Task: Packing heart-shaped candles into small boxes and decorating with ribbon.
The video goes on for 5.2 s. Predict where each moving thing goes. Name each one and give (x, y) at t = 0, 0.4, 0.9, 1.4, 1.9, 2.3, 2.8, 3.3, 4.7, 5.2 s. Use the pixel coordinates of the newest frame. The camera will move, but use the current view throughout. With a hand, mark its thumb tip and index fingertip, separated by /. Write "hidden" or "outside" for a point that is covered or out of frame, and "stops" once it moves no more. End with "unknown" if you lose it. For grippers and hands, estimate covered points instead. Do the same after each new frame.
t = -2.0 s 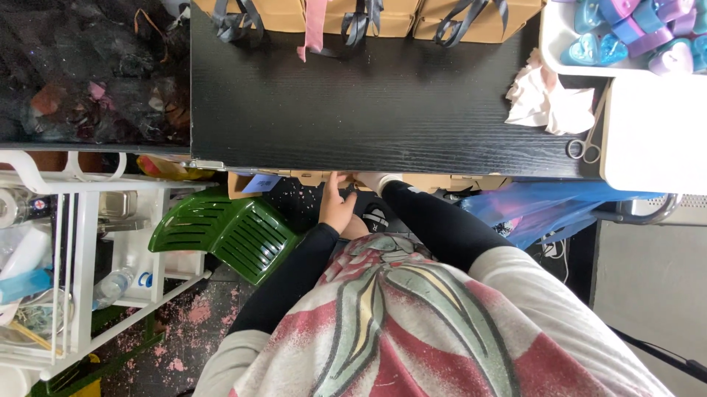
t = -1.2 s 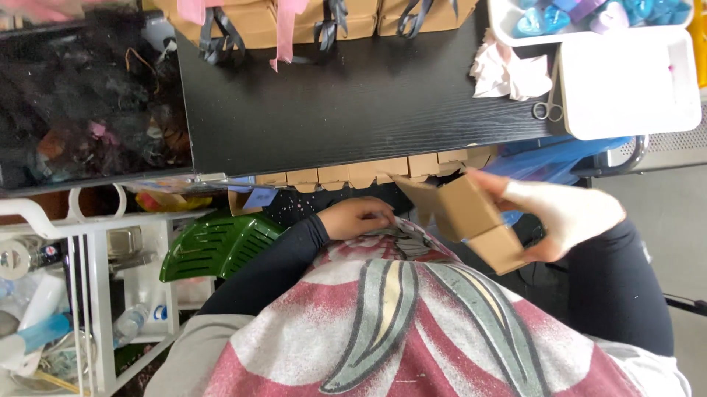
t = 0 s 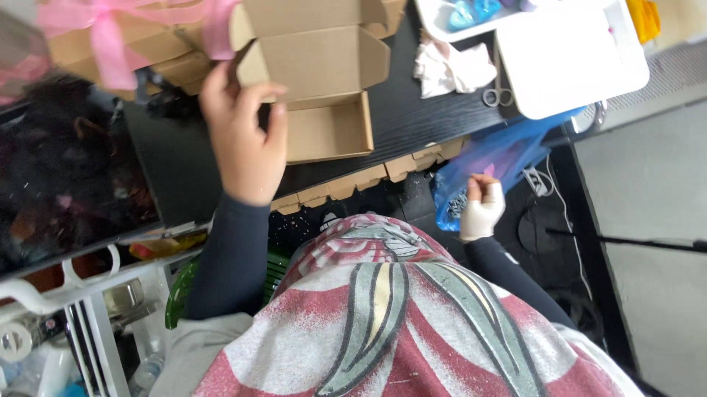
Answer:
clump of black and white shredded paper: (455, 206) (455, 206) (455, 206) (449, 196) (464, 181) (446, 183) (452, 177) (452, 171) (473, 167) (505, 154)
blue plastic bag: (492, 171) (495, 168) (497, 173) (498, 165) (500, 160) (499, 159) (494, 156) (495, 151) (490, 158) (485, 161)
left hand: (276, 106)/(276, 92) (396, 241)/(406, 240) (445, 215)/(445, 200) (425, 202)/(438, 193) (420, 198)/(434, 176) (431, 202)/(422, 188) (421, 200)/(414, 196) (424, 205)/(419, 165) (417, 190)/(408, 192) (417, 196)/(410, 197)
right hand: (470, 181)/(473, 178) (431, 218)/(458, 198) (419, 228)/(417, 226) (444, 205)/(455, 182) (467, 184)/(465, 174) (445, 191)/(439, 178) (458, 182)/(455, 182) (459, 171)/(450, 164) (474, 171)/(471, 160) (487, 158)/(485, 153)

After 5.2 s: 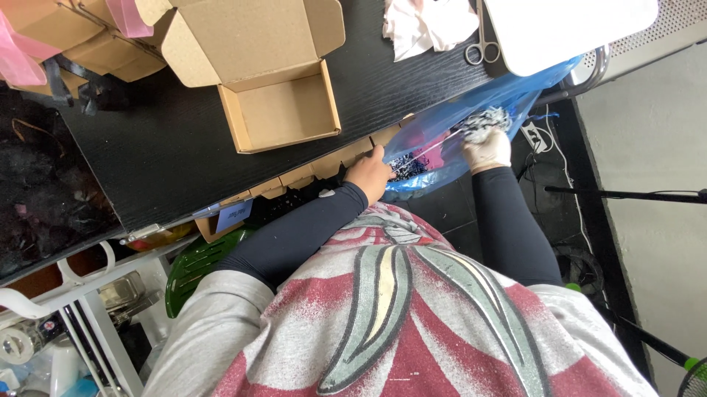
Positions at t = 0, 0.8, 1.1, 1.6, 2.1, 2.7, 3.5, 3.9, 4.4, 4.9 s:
clump of black and white shredded paper: (482, 124) (442, 157) (442, 171) (460, 199) (377, 205) (324, 156) (220, 184) (217, 179) (230, 178) (226, 173)
blue plastic bag: (458, 132) (460, 130) (461, 133) (455, 143) (436, 140) stops
left hand: (392, 176)/(385, 177) (390, 171)/(391, 166) (394, 173)/(392, 165) (389, 176)/(397, 173) (346, 208)/(354, 198) (295, 205)/(311, 177) (197, 179)/(212, 148) (192, 165)/(188, 147) (233, 165)/(252, 136) (175, 165)/(204, 98)
right hand: (466, 129)/(464, 124) (442, 154)/(437, 152) (442, 174)/(438, 171) (454, 195)/(440, 184) (367, 229)/(355, 202) (343, 122)/(326, 125) (277, 206)/(233, 194) (277, 221)/(245, 214) (223, 183)/(190, 179) (248, 190)/(228, 183)

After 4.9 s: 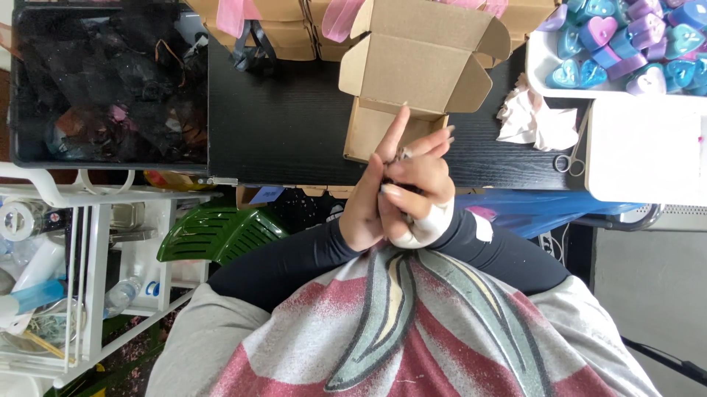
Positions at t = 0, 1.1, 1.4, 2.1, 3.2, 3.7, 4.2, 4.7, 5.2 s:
clump of black and white shredded paper: (392, 179) (401, 178) (398, 137) (421, 143) (412, 147) stops
left hand: (365, 157)/(405, 112) (376, 168)/(430, 138) (409, 126)/(408, 117) (415, 190)/(398, 164) (404, 200)/(384, 153) (403, 204)/(380, 163) (406, 194)/(395, 147) (401, 186)/(378, 166) (397, 189)/(378, 164)
right hand: (387, 196)/(400, 190) (388, 236)/(388, 162) (409, 198)/(429, 160) (422, 199)/(437, 153) (416, 205)/(435, 153) (421, 204)/(445, 163) (418, 209)/(437, 157) (418, 188)/(427, 178) (416, 208)/(435, 168)

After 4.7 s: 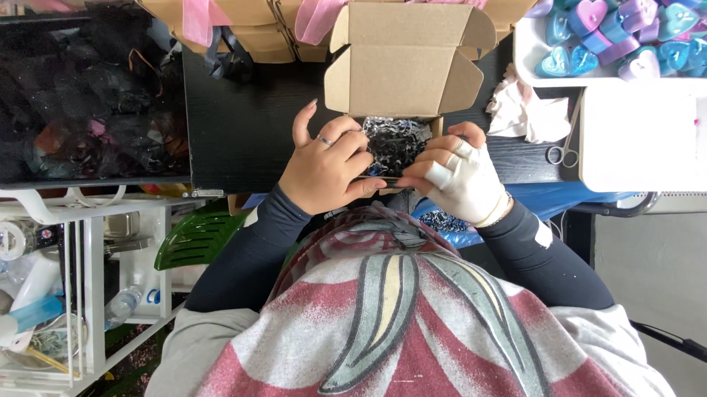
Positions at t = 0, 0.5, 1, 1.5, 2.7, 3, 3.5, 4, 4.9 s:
crumpled white tissue: (528, 111) (528, 111) (528, 111) (528, 111) (528, 111) (517, 122) (554, 109) (551, 133) (423, 177)
blue heart-shaped candle: (555, 63) (555, 63) (555, 63) (555, 63) (555, 63) (555, 63) (560, 63) (518, 95) (408, 195)
left hand: (385, 183)/(362, 163) (381, 187)/(361, 161) (368, 190)/(350, 171) (385, 193)/(364, 172) (394, 179)/(378, 142) (397, 185)/(384, 153) (379, 160)/(351, 127) (395, 170)/(398, 148) (398, 210)/(399, 129)
right hand: (404, 184)/(411, 173) (401, 204)/(418, 163) (404, 193)/(415, 179) (385, 203)/(394, 158) (497, 138)/(525, 110) (515, 137)/(512, 115) (537, 73)/(580, 49) (502, 107)/(540, 87) (430, 182)/(426, 157)

